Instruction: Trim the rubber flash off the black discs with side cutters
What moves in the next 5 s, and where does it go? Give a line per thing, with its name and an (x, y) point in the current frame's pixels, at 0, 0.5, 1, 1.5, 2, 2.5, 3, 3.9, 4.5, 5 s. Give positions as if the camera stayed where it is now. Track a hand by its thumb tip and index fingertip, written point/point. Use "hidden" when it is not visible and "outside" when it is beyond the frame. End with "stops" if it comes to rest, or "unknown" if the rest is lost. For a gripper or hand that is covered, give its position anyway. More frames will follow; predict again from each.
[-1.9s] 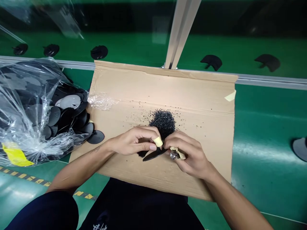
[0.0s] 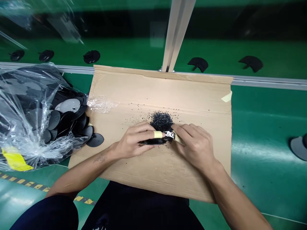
side cutters with yellow handles: (173, 136) (174, 137) (181, 154) (172, 139) (172, 139) (172, 140) (172, 138) (184, 143) (176, 142) (173, 143)
black disc with attached curved piece: (153, 141) (153, 134) (159, 137) (160, 141) (161, 142) (162, 141) (163, 145) (163, 141) (132, 56) (116, 56)
left hand: (158, 142)/(165, 135) (157, 135)/(157, 128) (148, 131)/(160, 130) (156, 140)/(162, 136) (157, 141)/(163, 137) (157, 141)/(163, 136) (155, 140)/(164, 138) (163, 132)/(165, 137) (133, 53)/(133, 56) (190, 55)/(181, 63)
right hand: (177, 132)/(169, 128) (169, 136)/(167, 129) (171, 142)/(167, 141) (174, 134)/(168, 130) (177, 133)/(170, 130) (178, 134)/(169, 131) (178, 133)/(169, 131) (179, 136)/(173, 136) (179, 139)/(171, 134) (177, 141)/(171, 136)

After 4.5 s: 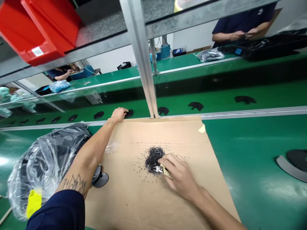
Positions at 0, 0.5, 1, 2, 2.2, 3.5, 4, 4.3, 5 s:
side cutters with yellow handles: (163, 171) (162, 172) (162, 173) (163, 168) (161, 169) (175, 156) (175, 156) (168, 162) (166, 165)
black disc with attached curved piece: (129, 114) (119, 115) stops
black disc: (101, 180) hidden hidden (99, 176) (102, 173) (150, 162) (142, 159) (150, 163) (148, 165)
curved black rubber piece: (164, 111) (164, 111) (161, 122) (149, 165) (148, 166) (161, 162) (161, 157) (156, 163) (153, 165)
left hand: (130, 111)/(131, 112) (163, 109)/(161, 112) unknown
right hand: (166, 167)/(158, 163) (167, 171)/(158, 165) (167, 171)/(158, 166) (154, 165)/(152, 165) (153, 166)/(152, 165) (163, 154)/(167, 157) (162, 154)/(168, 157) (156, 160)/(162, 162) (154, 164)/(158, 164)

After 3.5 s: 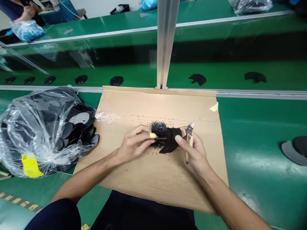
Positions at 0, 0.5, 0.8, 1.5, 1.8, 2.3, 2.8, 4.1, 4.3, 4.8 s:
side cutters with yellow handles: (189, 135) (189, 135) (179, 140) (176, 143) (175, 144) (170, 151) (169, 152) (171, 151) (173, 149) (166, 146)
black disc: (158, 139) (148, 132) (156, 138) (154, 140) (153, 140) (150, 144) (149, 146) (150, 145) (148, 142) (148, 144)
curved black rubber piece: (171, 140) (169, 132) (162, 138) (159, 140) (158, 140) (154, 144) (153, 146) (154, 145) (150, 141) (149, 144)
left hand: (152, 139)/(155, 137) (145, 133)/(139, 133) (150, 136)/(145, 136) (151, 137)/(149, 130) (154, 138)/(151, 140) (157, 149)/(157, 139) (155, 149)/(158, 141) (157, 150)/(161, 140) (156, 148)/(157, 138) (157, 150)/(159, 141)
right hand: (176, 132)/(178, 134) (173, 131)/(177, 135) (165, 136)/(170, 139) (162, 140)/(167, 141) (162, 141)/(164, 142) (163, 146)/(158, 145) (161, 148)/(157, 148) (161, 148)/(157, 146) (161, 146)/(159, 142) (165, 142)/(159, 139)

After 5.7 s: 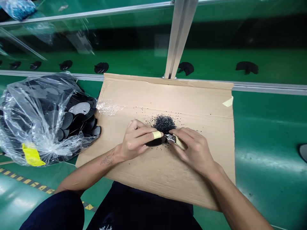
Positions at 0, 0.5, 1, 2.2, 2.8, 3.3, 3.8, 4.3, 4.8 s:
side cutters with yellow handles: (174, 139) (172, 161) (173, 144) (174, 141) (188, 147) (182, 141) (179, 145) (183, 144) (190, 133)
black disc: (155, 141) (164, 142) (160, 150) (162, 146) (162, 142) (140, 64) (120, 62) stops
curved black rubber piece: (156, 140) (165, 141) (160, 148) (162, 144) (162, 140) (140, 62) (121, 61) stops
curved black rubber piece: (186, 68) (186, 68) (186, 68) (186, 68) (186, 68) (186, 68) (179, 63) (158, 95) (173, 132)
left hand: (160, 137)/(162, 134) (156, 134)/(164, 134) (162, 148)/(164, 141) (164, 148)/(165, 139) (166, 140)/(169, 135) (135, 66)/(137, 68) (176, 66)/(172, 64) (152, 91)/(157, 92) (96, 110)/(95, 111)
right hand: (172, 138)/(167, 132) (171, 147)/(165, 146) (173, 139)/(167, 134) (180, 136)/(172, 136) (183, 139)/(175, 139) (189, 135)/(179, 130) (189, 140)/(177, 135) (180, 136)/(173, 128) (174, 131)/(175, 126)

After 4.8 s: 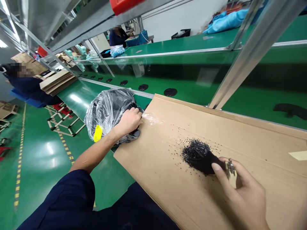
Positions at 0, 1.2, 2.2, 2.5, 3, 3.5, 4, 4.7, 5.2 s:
side cutters with yellow handles: (231, 172) (227, 174) (229, 173) (242, 175) (237, 174) (234, 177) (230, 183) (219, 181) (219, 190)
curved black rubber piece: (211, 164) (212, 173) (213, 179) (220, 178) (215, 173) (210, 170) (208, 169) (204, 169) (199, 168)
left hand: (142, 121)/(140, 121) (195, 167)/(200, 169) (199, 165)/(194, 156) (199, 177)/(201, 160) (202, 164)/(190, 160) (197, 161)/(190, 156) (196, 162)/(194, 162) (194, 166)/(205, 163) (199, 173)/(206, 164)
right hand: (212, 162)/(213, 159) (211, 164)/(214, 170) (212, 163)/(214, 169) (223, 163)/(225, 170) (218, 164)/(222, 171) (213, 165)/(217, 172) (211, 168)/(213, 169) (206, 170)/(204, 169) (204, 176)/(201, 170)

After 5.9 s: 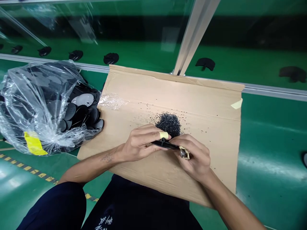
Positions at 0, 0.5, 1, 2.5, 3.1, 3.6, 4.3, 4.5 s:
side cutters with yellow handles: (184, 153) (186, 155) (178, 143) (173, 163) (177, 142) stops
curved black rubber piece: (168, 144) (167, 145) (162, 140) (170, 137) (164, 142) (165, 144) stops
black disc: (165, 145) (164, 146) (160, 142) (168, 138) (164, 145) (165, 147) stops
left hand: (167, 145)/(174, 138) (169, 150)/(173, 137) (167, 146)/(172, 136) (159, 132)/(166, 132) (165, 144)/(163, 137) (166, 146)/(163, 139) (166, 143)/(170, 141) (167, 144)/(169, 142)
right hand: (174, 145)/(168, 144) (174, 146)/(170, 144) (177, 139)/(171, 132) (170, 147)/(169, 149) (181, 136)/(173, 133) stops

